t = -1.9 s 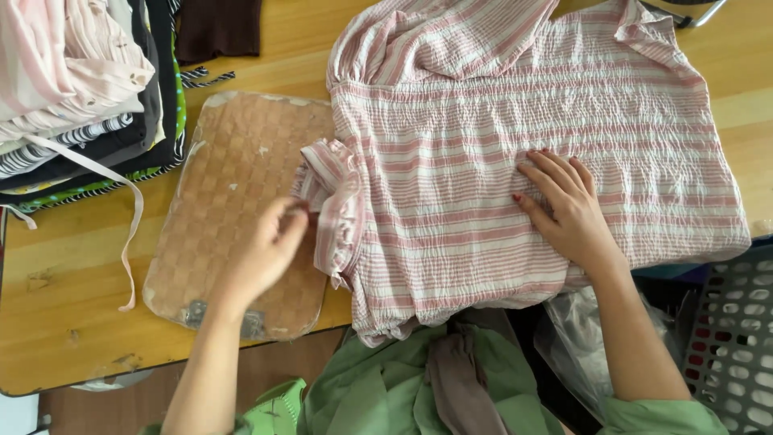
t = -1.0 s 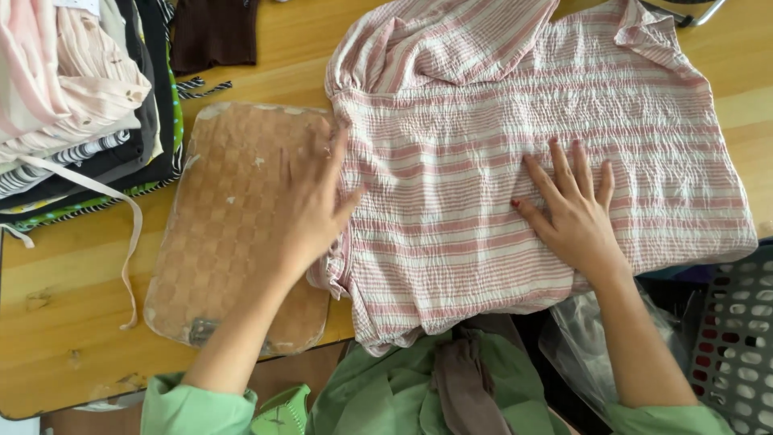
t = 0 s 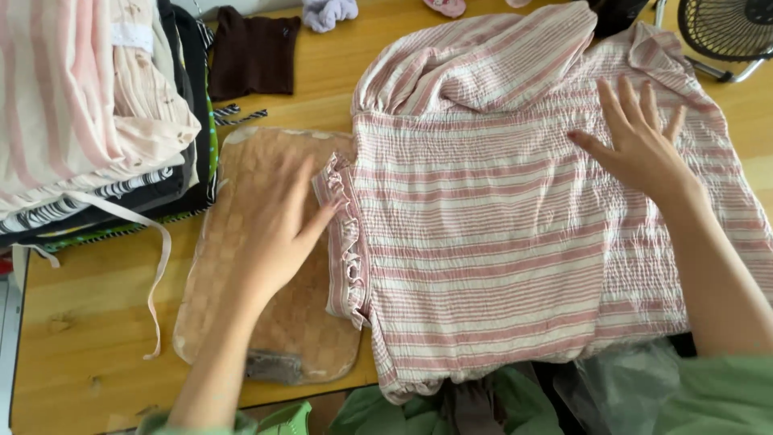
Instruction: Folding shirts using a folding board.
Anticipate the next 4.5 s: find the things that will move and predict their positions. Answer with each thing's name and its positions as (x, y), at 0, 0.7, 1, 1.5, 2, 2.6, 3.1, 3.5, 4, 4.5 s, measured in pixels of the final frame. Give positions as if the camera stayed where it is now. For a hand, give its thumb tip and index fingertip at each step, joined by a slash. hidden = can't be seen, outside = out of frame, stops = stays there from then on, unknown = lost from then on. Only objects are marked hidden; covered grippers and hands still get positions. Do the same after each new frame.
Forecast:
pink and white striped shirt: (531, 205) (531, 205) (531, 205) (531, 205) (531, 205) (531, 205) (531, 205) (531, 205) (612, 229) (617, 251)
plastic-wrapped brown clipboard (folding board): (260, 254) (257, 308) (309, 305) (418, 299) (486, 266) (487, 241) (476, 245) (467, 253) (467, 247) (467, 247)
left hand: (336, 207)/(308, 152) (209, 427)/(171, 431) unknown
right hand: (575, 136)/(603, 79) (586, 236)/(612, 190) (584, 233)/(610, 189) (649, 292)/(607, 252) (617, 268)/(620, 244) (613, 250)/(628, 226) (612, 248)/(617, 227) (679, 258)/(703, 227) (721, 344)/(687, 316) (714, 365)/(723, 333)

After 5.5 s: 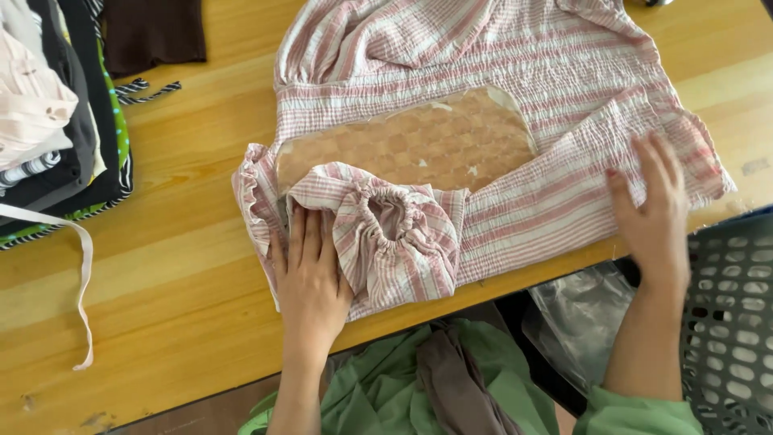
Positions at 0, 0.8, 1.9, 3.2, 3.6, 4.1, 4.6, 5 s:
pink and white striped shirt: (507, 193) (439, 163) (468, 169) (479, 124) (471, 128) (470, 162) (468, 177) (469, 176)
left hand: (336, 265)/(327, 215) (364, 252)/(312, 208) (356, 281)/(381, 267) (355, 156)/(353, 118) (334, 44)/(306, 40) (305, 183)/(305, 171) (334, 217)/(326, 180) (335, 224)/(323, 192)
right hand: (608, 176)/(634, 142) (495, 1)/outside (628, 169)/(631, 161) (564, 52)/(555, 14) (526, 13)/outside (660, 82)/(662, 63) (567, 71)/(573, 43) (412, 89)/(420, 58)

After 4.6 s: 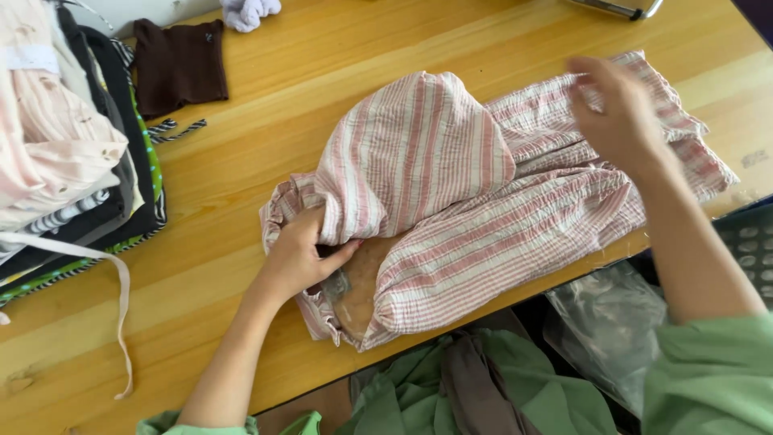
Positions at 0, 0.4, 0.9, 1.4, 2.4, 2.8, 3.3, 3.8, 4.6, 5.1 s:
pink and white striped shirt: (483, 199) (483, 197) (485, 215) (503, 189) (519, 181) (519, 181) (519, 181) (519, 181) (519, 181) (390, 254)
plastic-wrapped brown clipboard (folding board): (359, 280) (359, 280) (359, 280) (359, 280) (359, 280) (381, 234) (283, 293) (189, 261) (633, 142) (537, 151)
left hand: (358, 246)/(349, 211) (359, 252)/(346, 223) (334, 256)/(358, 232) (347, 182)/(331, 131) (345, 200)/(335, 200) (352, 244)/(315, 225) (155, 329)/(155, 310) outside (353, 202)/(352, 174) (342, 232)/(345, 221)
right hand: (568, 93)/(571, 66) (422, 119)/(426, 89) (604, 363)/(583, 334) (580, 169)/(626, 119) (533, 155)/(537, 112) (532, 153)/(536, 113) (530, 154)/(533, 112) (531, 175)/(515, 122) (749, 237)/(733, 205) (687, 184)/(661, 170)

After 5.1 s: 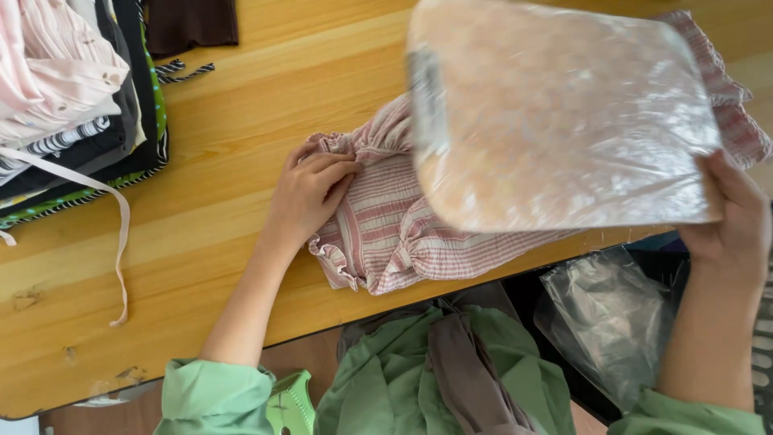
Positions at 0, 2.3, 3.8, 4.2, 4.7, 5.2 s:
pink and white striped shirt: (399, 211) (473, 132) (439, 178) (446, 164) (442, 160) (446, 166)
plastic-wrapped brown clipboard (folding board): (562, 118) (699, 32) (686, 53) stops
right hand: (718, 158)/(692, 143) (701, 118)/(674, 113) (639, 94)/(617, 123) (532, 68)/(535, 81) (455, 95)/(476, 48) (483, 164)/(516, 169)

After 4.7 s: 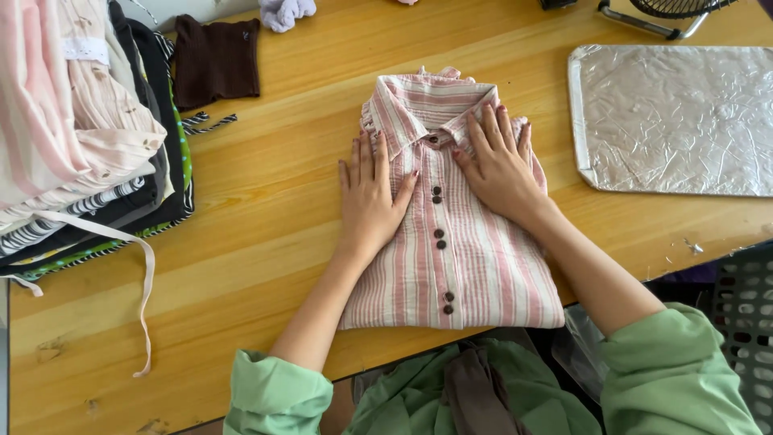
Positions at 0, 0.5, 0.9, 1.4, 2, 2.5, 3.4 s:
pink and white striped shirt: (447, 211) (451, 217) (413, 260) outside outside (10, 97) outside
left hand: (411, 174)/(376, 130) (407, 235)/(393, 230) (330, 228)/(340, 210) outside outside (45, 80)/(12, 90) (81, 91)/outside
right hand: (459, 151)/(479, 108) (487, 217)/(518, 220) (466, 217)/(452, 204) unknown

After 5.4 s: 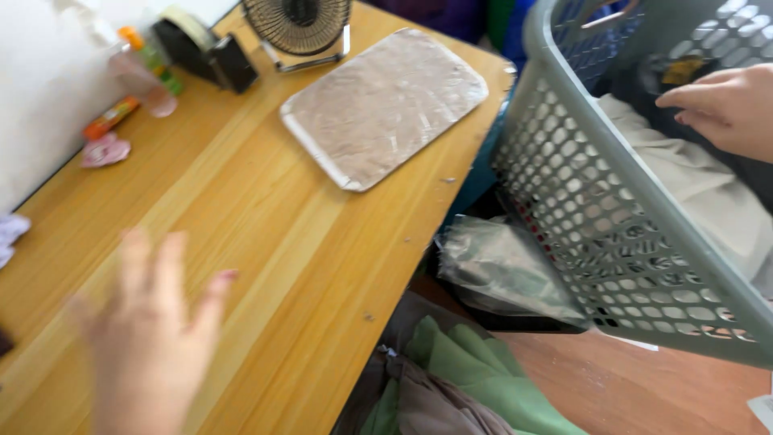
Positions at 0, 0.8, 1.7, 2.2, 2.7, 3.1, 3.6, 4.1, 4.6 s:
white shirt: (694, 187) (711, 178) (363, 164) (298, 183) (211, 272) (265, 301) (253, 285) (265, 271) (279, 263)
left hand: (225, 281)/(173, 245) (506, 158)/(514, 136) (190, 144)/(164, 114) outside outside outside (310, 280)/(298, 271) (262, 238)/(263, 219) (389, 261)/(377, 253)
right hand: (715, 141)/(693, 115) (737, 125)/(717, 119) (473, 174)/(460, 142) unknown

